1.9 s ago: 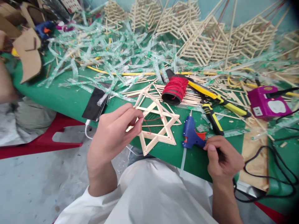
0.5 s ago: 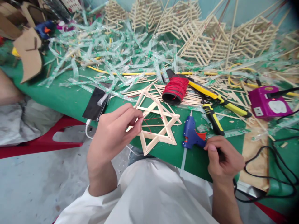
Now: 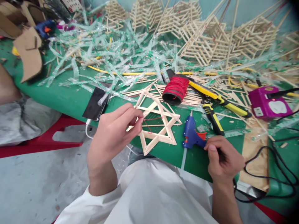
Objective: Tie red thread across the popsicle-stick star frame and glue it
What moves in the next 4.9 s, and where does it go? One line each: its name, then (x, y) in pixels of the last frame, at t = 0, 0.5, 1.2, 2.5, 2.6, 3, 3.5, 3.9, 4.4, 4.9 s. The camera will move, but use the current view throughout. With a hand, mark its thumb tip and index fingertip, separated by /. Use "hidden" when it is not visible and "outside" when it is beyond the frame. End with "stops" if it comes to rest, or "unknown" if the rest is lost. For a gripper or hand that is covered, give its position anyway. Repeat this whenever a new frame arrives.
piece of red thread: (147, 123) (147, 123) (147, 123) (146, 123) (146, 123) (145, 122) (141, 122) (140, 121) (139, 118) (139, 118)
left hand: (138, 117)/(141, 123) (137, 117)/(141, 123) (137, 117)/(141, 123) (137, 118)/(140, 125) (136, 118)/(139, 124) (135, 117)/(138, 123) (134, 116)/(137, 120) stops
right hand: (208, 144)/(207, 152) (209, 145)/(206, 152) (208, 145)/(206, 152) (209, 145)/(206, 152) (208, 145)/(206, 152) (201, 153)/(197, 158) (162, 137)/(153, 123) (149, 127)/(142, 111) (145, 127)/(136, 117) (146, 127)/(139, 111)

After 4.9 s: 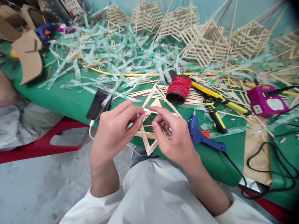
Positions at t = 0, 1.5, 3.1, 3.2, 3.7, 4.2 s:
right hand: (154, 125)/(147, 110) (187, 132)/(180, 122) (195, 133)/(200, 129) (195, 132)/(199, 129) (247, 144)/(232, 151) (225, 146)/(227, 132)

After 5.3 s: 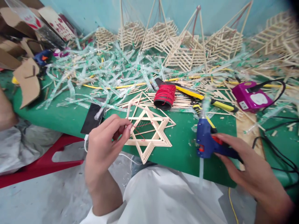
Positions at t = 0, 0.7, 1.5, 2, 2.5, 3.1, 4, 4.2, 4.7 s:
blue hot glue gun: (210, 142) (236, 135) (232, 132) stops
right hand: (217, 150)/(214, 135) (239, 143)/(245, 129) unknown

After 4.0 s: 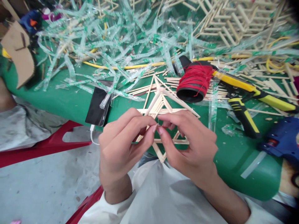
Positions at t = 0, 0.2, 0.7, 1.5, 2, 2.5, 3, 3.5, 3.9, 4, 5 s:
right hand: (162, 128)/(157, 123) (162, 128)/(155, 121) (161, 130)/(157, 126) (190, 128)/(196, 135) (208, 126)/(203, 144) (166, 129)/(159, 125) (166, 127)/(161, 130) (208, 130)/(208, 142) (167, 133)/(163, 124) (163, 132)/(158, 127) (161, 129)/(159, 136)

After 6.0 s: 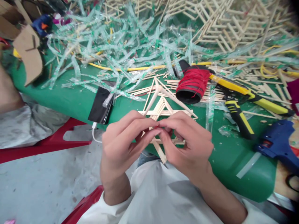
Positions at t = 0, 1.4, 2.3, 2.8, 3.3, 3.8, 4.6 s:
wooden stick star frame: (163, 128) (163, 128) (163, 128) (163, 128) (163, 128) (164, 129) (161, 116)
piece of red thread: (158, 126) (152, 125) (158, 124) (161, 125) (158, 125) (152, 99) (152, 99)
left hand: (156, 129)/(159, 129) (140, 121)/(148, 120) (156, 126)/(160, 128) (155, 126)/(158, 128) (149, 126)/(154, 126) (151, 126)/(142, 105) (155, 143)/(149, 106)
right hand: (162, 129)/(155, 130) (184, 137)/(156, 126) (184, 139)/(160, 125) (199, 165)/(182, 160) (187, 152)/(180, 153) (158, 157)/(163, 137) (160, 133)/(163, 124)

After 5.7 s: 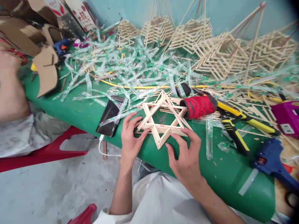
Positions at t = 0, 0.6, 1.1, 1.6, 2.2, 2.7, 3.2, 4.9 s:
spool of red thread: (198, 106) (198, 106) (198, 106) (222, 106) (260, 25) (158, 69) (159, 64) (159, 64)
left hand: (149, 128)/(142, 118) (145, 123)/(142, 122) (156, 135)/(147, 120) (151, 131)/(147, 122) (151, 131)/(147, 123) (152, 131)/(147, 123) (138, 121)/(140, 113) (153, 110)/(154, 113)
right hand: (171, 144)/(171, 134) (172, 149)/(168, 142) (199, 129)/(203, 106) (212, 113)/(224, 89) (227, 44)/outside (157, 70)/(151, 50) (170, 106)/(170, 112) (173, 118)/(164, 120)

